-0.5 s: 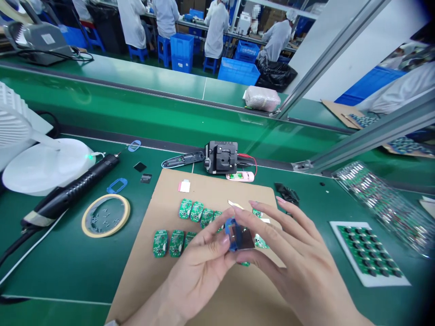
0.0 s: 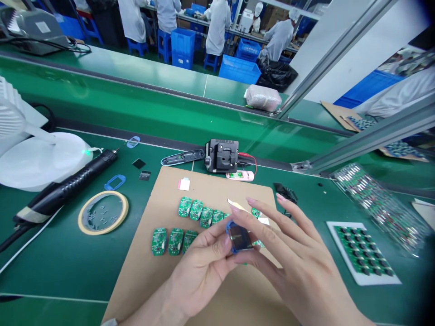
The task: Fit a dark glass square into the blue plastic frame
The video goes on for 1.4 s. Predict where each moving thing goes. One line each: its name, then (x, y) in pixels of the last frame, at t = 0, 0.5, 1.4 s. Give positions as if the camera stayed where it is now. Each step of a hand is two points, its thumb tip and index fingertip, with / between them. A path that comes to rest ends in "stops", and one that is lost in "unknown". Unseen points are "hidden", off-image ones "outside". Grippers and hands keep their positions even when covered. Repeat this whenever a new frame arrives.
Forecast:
blue plastic frame: (238, 237) (233, 238) (224, 234)
dark glass square: (241, 237) (234, 237) (224, 233)
left hand: (233, 235)/(240, 210) (226, 233)/(239, 212) (216, 230)/(226, 210)
right hand: (245, 241)/(235, 212) (244, 253)/(241, 216) (284, 234)/(276, 211)

